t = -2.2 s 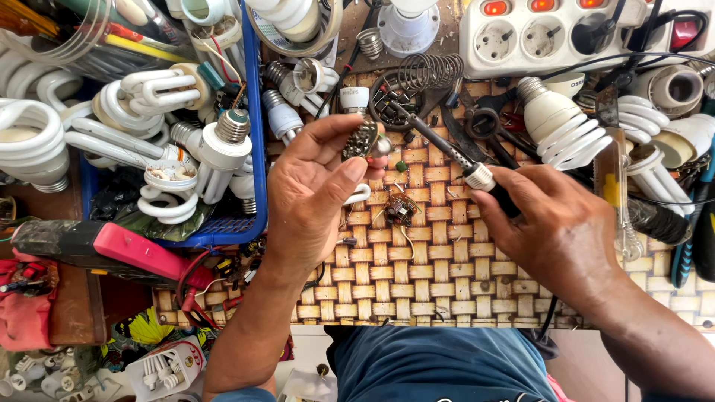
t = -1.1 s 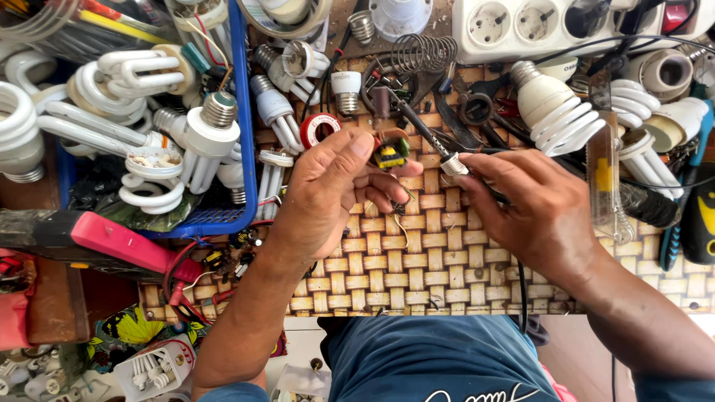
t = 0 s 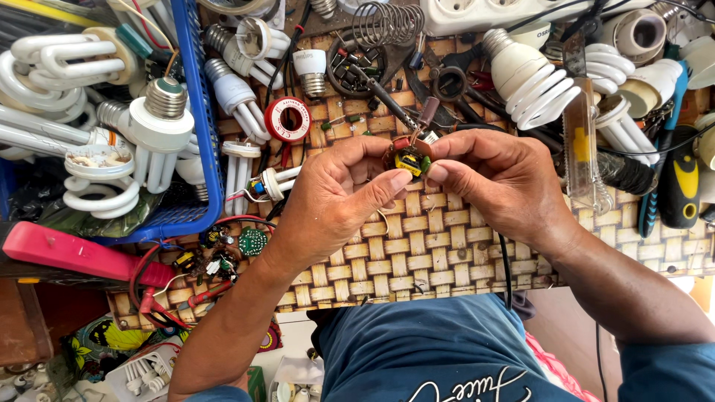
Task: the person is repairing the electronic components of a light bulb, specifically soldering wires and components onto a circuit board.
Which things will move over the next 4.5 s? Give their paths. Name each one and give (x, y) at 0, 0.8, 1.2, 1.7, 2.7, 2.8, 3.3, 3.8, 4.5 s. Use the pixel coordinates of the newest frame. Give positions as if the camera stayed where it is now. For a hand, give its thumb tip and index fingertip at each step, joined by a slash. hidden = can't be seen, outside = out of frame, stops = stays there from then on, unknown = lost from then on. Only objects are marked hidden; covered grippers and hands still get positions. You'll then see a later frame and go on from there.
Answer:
round circuit board with yellow transformer and capacitor: (409, 159) (376, 132) (374, 137) (367, 148) (342, 134) (340, 134) (349, 145) (367, 162) (392, 187)
round brown circuit board with dark components: (371, 187) (371, 187) (371, 187) (371, 187) (364, 175) (367, 177) (392, 200) (405, 203) (404, 185)
short white wire: (383, 221) (379, 215) (404, 209) (416, 191) (319, 177) (309, 176) (317, 172) hidden hidden
left hand: (405, 179)/(408, 153) (375, 162)/(366, 133) (373, 166)/(372, 136) (364, 171)/(365, 147) (346, 151)/(339, 132) (342, 149)/(338, 131) (353, 156)/(356, 143) (386, 199)/(387, 182) (383, 184)/(394, 174)
right hand: (433, 171)/(427, 159) (389, 235)/(384, 231) (420, 202)/(418, 194) (436, 176)/(437, 167) (358, 202)/(352, 188) (364, 197)/(363, 195) (396, 197)/(397, 183) (418, 186)/(414, 178) (414, 195)/(414, 182)

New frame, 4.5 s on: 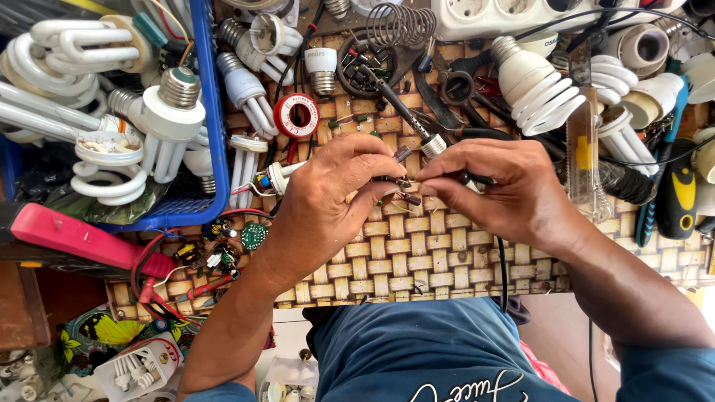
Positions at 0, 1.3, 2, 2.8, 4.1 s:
round circuit board with yellow transformer and capacitor: (395, 185) (375, 193) stops
round brown circuit board with dark components: (409, 182) (350, 139) (318, 127) (311, 161) (275, 198)
left hand: (389, 179)/(401, 170) (365, 151)/(354, 111) (337, 139)/(327, 103) (330, 166)/(332, 138) (281, 200)/(283, 170)
right hand: (419, 191)/(419, 179) (461, 135)/(460, 137) (384, 212)/(391, 193) (377, 207)/(382, 197) (323, 201)/(336, 204)

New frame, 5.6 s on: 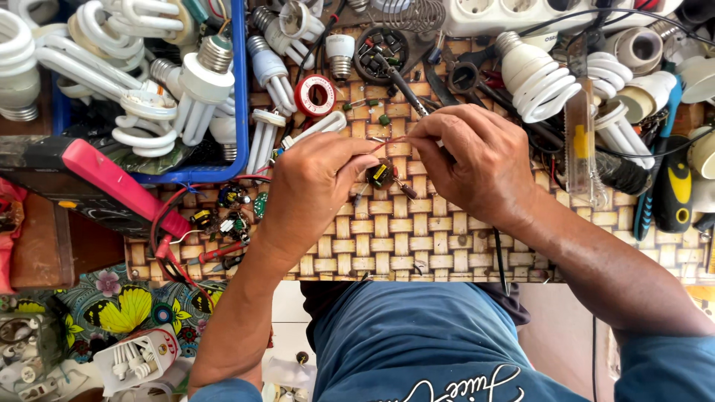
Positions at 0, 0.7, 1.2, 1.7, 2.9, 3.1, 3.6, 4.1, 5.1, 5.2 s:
short red wire: (391, 141) (389, 148) (405, 125) (391, 65) (419, 86) (414, 80) (356, 71) (355, 132) (360, 141) (353, 139)
left hand: (378, 160)/(373, 149) (379, 190)/(361, 146) (413, 127)/(406, 123) (400, 69)/(394, 71) (417, 97)/(418, 86) (414, 93)/(415, 83) (348, 84)/(347, 73) (344, 134)/(343, 128) (333, 143)/(332, 145) (332, 143)/(330, 147)
right hand: (410, 132)/(419, 133) (410, 142)/(411, 151) (426, 138)/(422, 140) (473, 108)/(478, 108) (518, 82)/(519, 86) (503, 82)/(512, 81) (428, 101)/(433, 95) (347, 129)/(354, 128) (361, 128)/(363, 136) (355, 135)/(358, 138)

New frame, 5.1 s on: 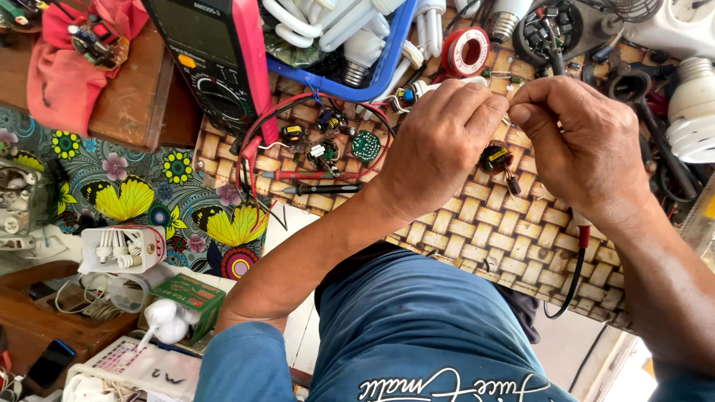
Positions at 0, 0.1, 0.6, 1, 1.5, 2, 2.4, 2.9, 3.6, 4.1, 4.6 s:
soldering iron: (565, 140) (565, 140) (565, 140) (565, 140) (565, 140) (565, 140) (565, 140) (565, 140) (565, 140) (565, 140) (584, 135)
round green circuit board with white lead: (293, 134) (293, 134) (293, 134) (293, 134) (287, 144) (281, 154) (310, 163) (482, 147) (566, 152) (548, 156) (513, 117)
short red wire: (506, 115) (498, 110) (460, 129) (460, 129) (460, 129) (460, 129) hidden hidden hidden hidden hidden
left hand: (495, 105)/(495, 106) (490, 105)/(487, 108) (406, 142)/(407, 137) (320, 183)/(326, 179) (262, 166)/(261, 162) (263, 169)/(248, 160) (279, 183)/(270, 173) (451, 157)/(452, 143) (552, 151)/(556, 145) (541, 145)/(539, 137) (510, 111)/(509, 97)
right hand: (522, 101)/(520, 110) (509, 105)/(511, 110) (472, 116)/(474, 109) (342, 161)/(338, 149) (279, 138)/(293, 135) (277, 161)/(278, 140) (307, 198)/(298, 150) (474, 179)/(488, 121) (563, 187)/(605, 138) (545, 197)/(598, 133) (569, 166)/(610, 146)

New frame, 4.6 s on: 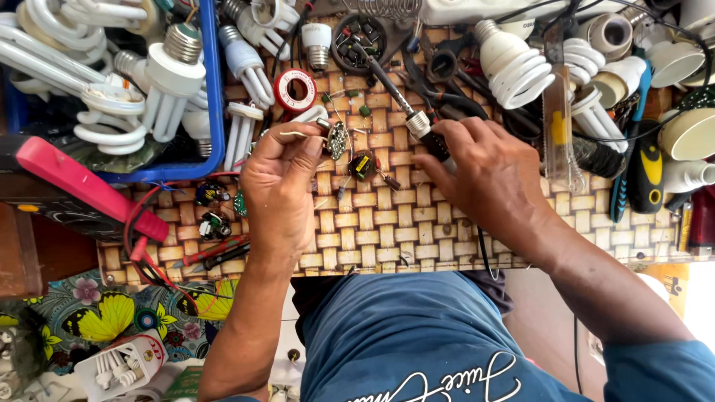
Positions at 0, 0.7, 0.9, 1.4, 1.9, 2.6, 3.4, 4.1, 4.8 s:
soldering iron: (419, 124) (456, 140) (456, 150) (437, 165) (433, 167) (421, 176) (408, 181) (412, 175) (417, 172)
round green circuit board with white lead: (336, 140) (325, 152) (331, 154) (318, 137) (318, 135) (312, 133) (309, 121) (312, 118) (318, 112)
left hand: (318, 142)/(312, 131) (307, 139)/(306, 135) (309, 144)/(309, 136) (296, 143)/(287, 141) (303, 149)/(291, 150) (299, 152)/(286, 160) (288, 135)/(286, 130) (298, 137)/(290, 139) (307, 132)/(296, 141)
right hand: (415, 156)/(440, 126) (453, 157)/(467, 140) (448, 167)/(467, 144) (429, 181)/(447, 156) (423, 181)/(442, 158) (407, 195)/(437, 170) (397, 199)/(426, 179) (398, 191)/(429, 170) (404, 185)/(435, 172)

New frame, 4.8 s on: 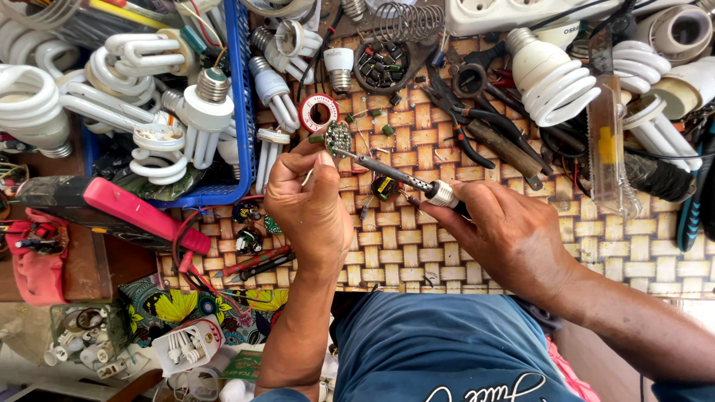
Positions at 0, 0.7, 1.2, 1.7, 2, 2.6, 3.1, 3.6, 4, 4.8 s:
soldering iron: (440, 193) (443, 192) (438, 194) (443, 194) (444, 195) (478, 172) (456, 160) (470, 166) (504, 151) (509, 161)
round green circuit board with white lead: (337, 138) (338, 136) (339, 137) (344, 136) (346, 137) (358, 150) (413, 187) (403, 182) (374, 182) (366, 184)
left hand: (327, 158)/(317, 168) (325, 157)/(323, 156) (325, 156)/(327, 157) (327, 151)/(325, 157) (328, 149)/(326, 154) (332, 143)/(341, 139) (404, 174)/(412, 172) (391, 176)/(394, 168) (368, 161)/(373, 162) (362, 159)/(371, 162)
right hand: (424, 209)/(457, 197) (438, 209)/(457, 186) (430, 210)/(453, 192) (435, 209)/(456, 193) (436, 208)/(458, 190) (474, 195)/(491, 166) (427, 182)/(432, 167) (442, 206)/(446, 152) (484, 172)/(492, 135) (489, 178)/(504, 147)

